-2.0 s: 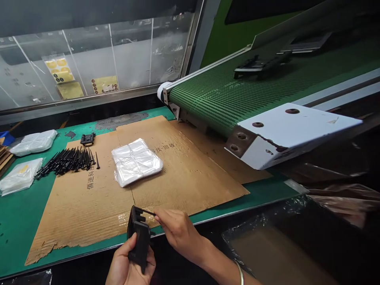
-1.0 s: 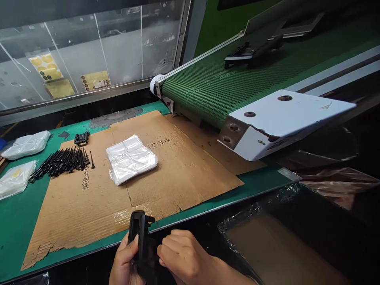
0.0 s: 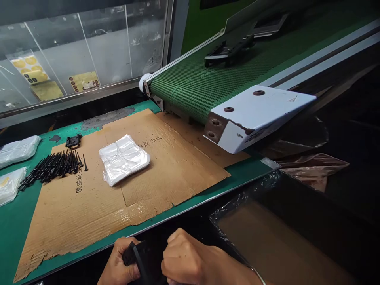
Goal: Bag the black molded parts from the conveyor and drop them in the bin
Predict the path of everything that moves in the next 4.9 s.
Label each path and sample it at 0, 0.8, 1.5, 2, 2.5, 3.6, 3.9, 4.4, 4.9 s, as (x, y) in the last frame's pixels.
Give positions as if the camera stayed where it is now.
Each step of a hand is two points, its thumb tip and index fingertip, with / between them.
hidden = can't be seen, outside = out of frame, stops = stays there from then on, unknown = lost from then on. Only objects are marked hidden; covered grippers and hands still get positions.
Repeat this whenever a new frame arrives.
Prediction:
black molded plastic part: (141, 263) (126, 247) (127, 240) (110, 252) (93, 249) (113, 205) stops
thin black plastic rod: (163, 272) (158, 257) (154, 246) (153, 197) (175, 175) (181, 176) stops
clear plastic bag: hidden hidden hidden hidden hidden (123, 157) (122, 157) (117, 170) (120, 200)
left hand: (140, 264)/(139, 265) (128, 218)/(130, 208) (128, 223)/(128, 211) (129, 239)/(134, 253) (122, 230)/(132, 220) unknown

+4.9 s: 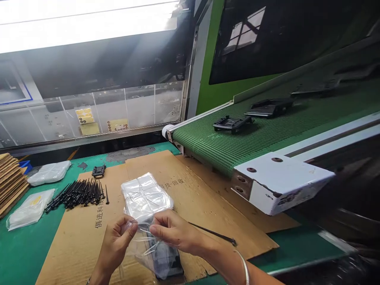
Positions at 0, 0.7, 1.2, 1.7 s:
clear plastic bag: (151, 245) (146, 244) (145, 249) (134, 257)
left hand: (136, 221)/(136, 226) (132, 240)/(127, 242) (131, 247)/(132, 236) (120, 245)/(123, 240)
right hand: (150, 229)/(163, 235) (156, 222)/(164, 226) (142, 248)/(140, 249) (178, 265)/(182, 274)

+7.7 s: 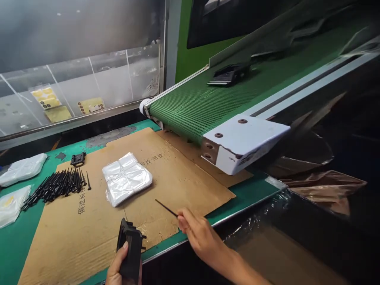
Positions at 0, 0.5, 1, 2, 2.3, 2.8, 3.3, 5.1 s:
black molded plastic part: (130, 249) (124, 257) (126, 255) (132, 268) (131, 273) (133, 270) hidden (126, 279)
thin black plastic rod: (176, 215) (135, 274) (137, 270) (142, 265) (141, 284) (142, 267) (146, 270) hidden
left hand: (129, 244)/(127, 241) (124, 251)/(120, 248) (124, 251)/(121, 247) (132, 258)/(130, 236) (134, 264)/(134, 239) (133, 265)/(130, 235) unknown
right hand: (180, 215)/(175, 223) (146, 273)/outside (151, 270)/outside (155, 261)/(167, 278) (152, 281)/outside (155, 267)/outside (157, 269)/outside outside

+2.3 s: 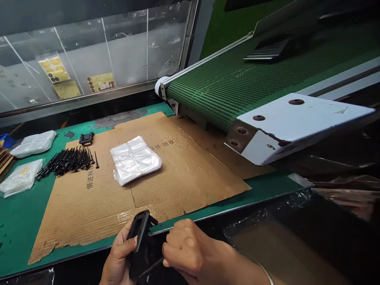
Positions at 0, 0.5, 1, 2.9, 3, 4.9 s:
black molded plastic part: (140, 244) (142, 241) hidden (136, 247) (134, 247) (147, 199)
thin black plastic rod: (161, 260) (163, 246) (168, 248) hidden hidden (202, 185)
right hand: (163, 254)/(177, 265) (166, 243)/(173, 264) (168, 245)/(184, 265) (162, 273)/outside unknown

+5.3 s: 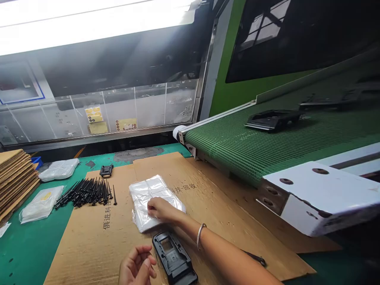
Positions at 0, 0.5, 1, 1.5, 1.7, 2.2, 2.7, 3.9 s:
clear plastic bag: (154, 201) (153, 199) (152, 201) (153, 201) (153, 203) (159, 257) (187, 278) (139, 265)
left hand: (148, 247)/(149, 240) (148, 217)/(144, 201) (147, 221)/(147, 205) (149, 220)/(152, 212) (148, 213)/(135, 193) (148, 228)/(152, 231) (172, 278)/(166, 281) (119, 260)/(124, 251)
right hand: (146, 213)/(149, 212) (147, 209)/(148, 209) (146, 200)/(146, 200) (148, 184)/(148, 189) (147, 189)/(151, 195) (172, 246)/(172, 250) outside (168, 261)/(168, 250)

